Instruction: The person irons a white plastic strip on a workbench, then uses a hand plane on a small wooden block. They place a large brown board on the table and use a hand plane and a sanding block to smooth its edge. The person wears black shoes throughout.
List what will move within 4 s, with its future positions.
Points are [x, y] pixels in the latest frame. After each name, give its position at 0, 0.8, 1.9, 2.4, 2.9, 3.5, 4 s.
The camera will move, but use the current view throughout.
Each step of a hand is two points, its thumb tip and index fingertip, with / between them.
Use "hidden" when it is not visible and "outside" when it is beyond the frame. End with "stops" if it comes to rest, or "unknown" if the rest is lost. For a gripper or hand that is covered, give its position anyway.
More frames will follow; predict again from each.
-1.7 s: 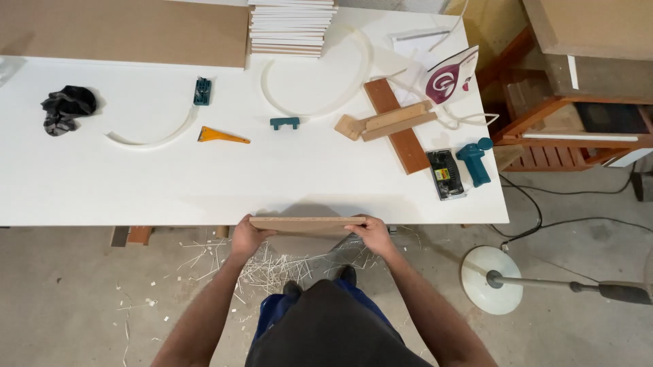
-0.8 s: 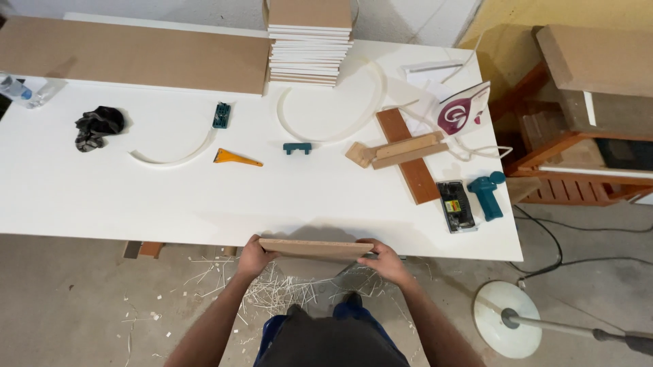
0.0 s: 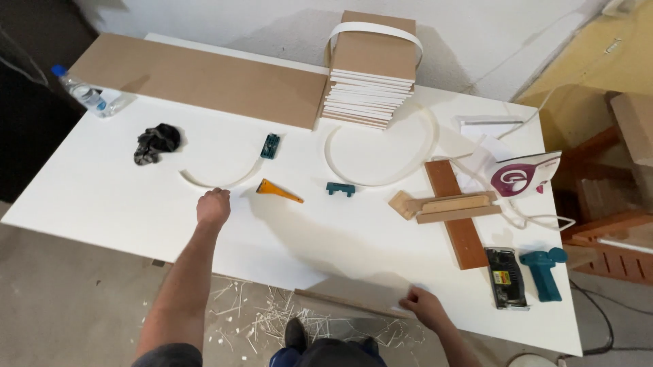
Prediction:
small brown board: [352, 307] [353, 311] [337, 309] stops
white edge banding strip: [221, 188] [221, 179] [389, 302] [362, 311] [353, 313] [351, 309] [353, 307]
left hand: [223, 197]/[225, 202] [227, 178]/[224, 180] [324, 281]/[318, 277] [303, 292]/[299, 286] [300, 295]/[296, 288] [298, 290]/[295, 285] [307, 280]/[304, 263]
right hand: [400, 302]/[410, 306] [398, 302]/[411, 306] [423, 308]/[418, 304] [412, 315]/[409, 312] [409, 313]/[408, 310] stops

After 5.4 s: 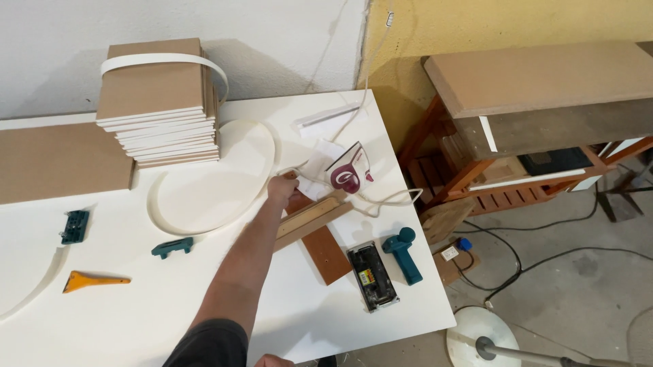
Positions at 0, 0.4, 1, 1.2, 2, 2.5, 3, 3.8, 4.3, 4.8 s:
white sheet of paper: [312, 175] [296, 182] [162, 321] outside outside outside outside outside outside outside
left hand: [300, 184]/[296, 184] [270, 190]/[270, 189] [101, 319]/[117, 311] outside/[103, 363] outside outside outside outside outside outside

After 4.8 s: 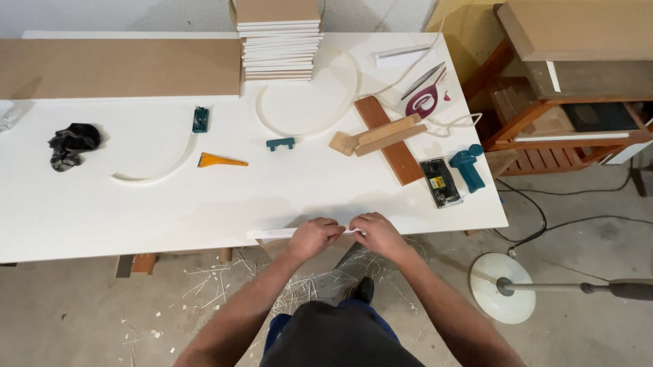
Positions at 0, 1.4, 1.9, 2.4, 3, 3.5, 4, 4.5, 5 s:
white sheet of paper: [303, 232] [325, 226] [332, 216] [326, 224] [319, 234] [318, 229] [324, 231] [305, 233] [305, 231]
purple and white clothes iron: [425, 96] [425, 96] [431, 95] outside [410, 186] [389, 231] [382, 229] [359, 228] [371, 225]
left hand: [339, 234]/[341, 234] [333, 235]/[335, 233] [330, 243]/[332, 239] [332, 241]/[333, 237] [334, 238]/[330, 232] [336, 237]/[327, 230] [311, 237]/[309, 235] [283, 238]/[283, 236] [280, 239]/[278, 238]
right hand: [356, 234]/[352, 230] [379, 196]/[377, 189] [432, 106]/[440, 103] [519, 18]/[526, 1] [411, 183]/[420, 167] [380, 227]/[397, 218] [373, 225]/[387, 215] [350, 225]/[362, 212] [369, 227]/[377, 210]

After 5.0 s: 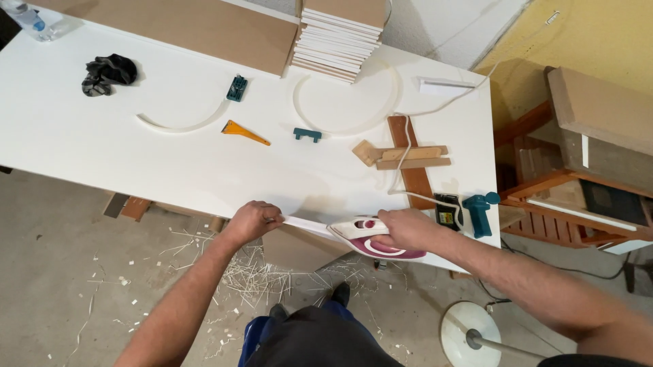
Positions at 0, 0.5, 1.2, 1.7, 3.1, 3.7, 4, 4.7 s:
white sheet of paper: [309, 224] [295, 221] [285, 220] [276, 220] [317, 243] stops
purple and white clothes iron: [377, 238] [346, 229] [339, 230] [329, 229] [302, 225] [273, 218] [262, 216] [321, 230]
left hand: [279, 225]/[277, 223] [277, 224]/[279, 219] [282, 225]/[279, 212] [276, 225]/[260, 215] [268, 225]/[262, 215] [272, 227]/[263, 203] [272, 226]/[265, 205] [267, 223]/[260, 210]
right hand: [373, 239]/[384, 225] [347, 234]/[353, 216] [347, 234]/[355, 215] [340, 230]/[348, 213] [312, 220]/[322, 204] [280, 214]/[294, 198] [266, 211]/[282, 195] [325, 229]/[336, 212]

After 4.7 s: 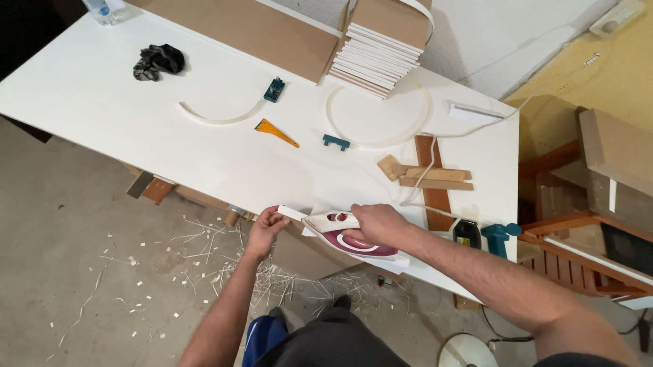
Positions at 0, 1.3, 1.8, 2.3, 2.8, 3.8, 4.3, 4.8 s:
white sheet of paper: [357, 251] [313, 227] [331, 244] [345, 245] [345, 245] [345, 245] [345, 245] [346, 250]
purple and white clothes iron: [350, 233] [346, 232] [322, 222] [303, 214] [303, 214] [302, 214] [319, 223] [335, 231]
left hand: [287, 223]/[281, 210] [282, 235]/[281, 222] [280, 238]/[279, 221] [277, 239]/[276, 222] [277, 240]/[276, 223] [274, 238]/[274, 231] [273, 238]/[276, 228] [289, 237]/[292, 237]
right hand: [347, 235]/[359, 221] [340, 231]/[354, 218] [316, 222]/[330, 207] [294, 212]/[309, 198] [294, 213]/[309, 198] [294, 214]/[307, 200] [310, 224]/[323, 209] [327, 230]/[340, 216]

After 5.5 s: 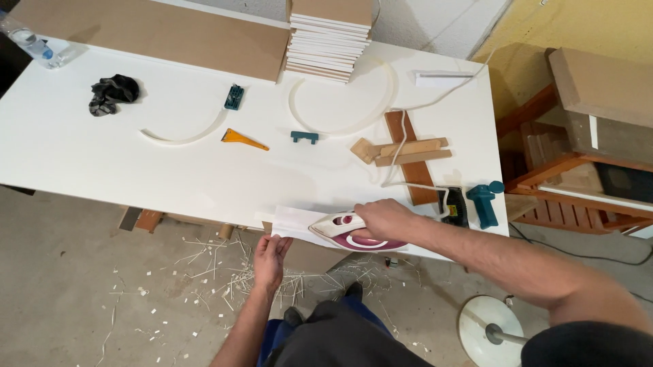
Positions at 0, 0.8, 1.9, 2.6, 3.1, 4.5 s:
white sheet of paper: [306, 226] [308, 224] [327, 232] [488, 57] [432, 118] [438, 113]
purple and white clothes iron: [357, 231] [362, 232] [415, 163] [552, 90] [525, 102] [489, 110]
small square wooden block: [364, 150] [364, 150] [364, 150] [364, 150] [364, 150] [324, 165]
left hand: [276, 235]/[276, 238] [284, 216]/[278, 225] [278, 222]/[279, 229] [479, 41]/[478, 38] [405, 108]/[391, 111] [236, 239]/[224, 230]
right hand: [353, 234]/[362, 220] [359, 236]/[366, 221] [414, 162]/[423, 155] [530, 111]/[540, 119] [504, 125]/[511, 134] [325, 179]/[328, 163]

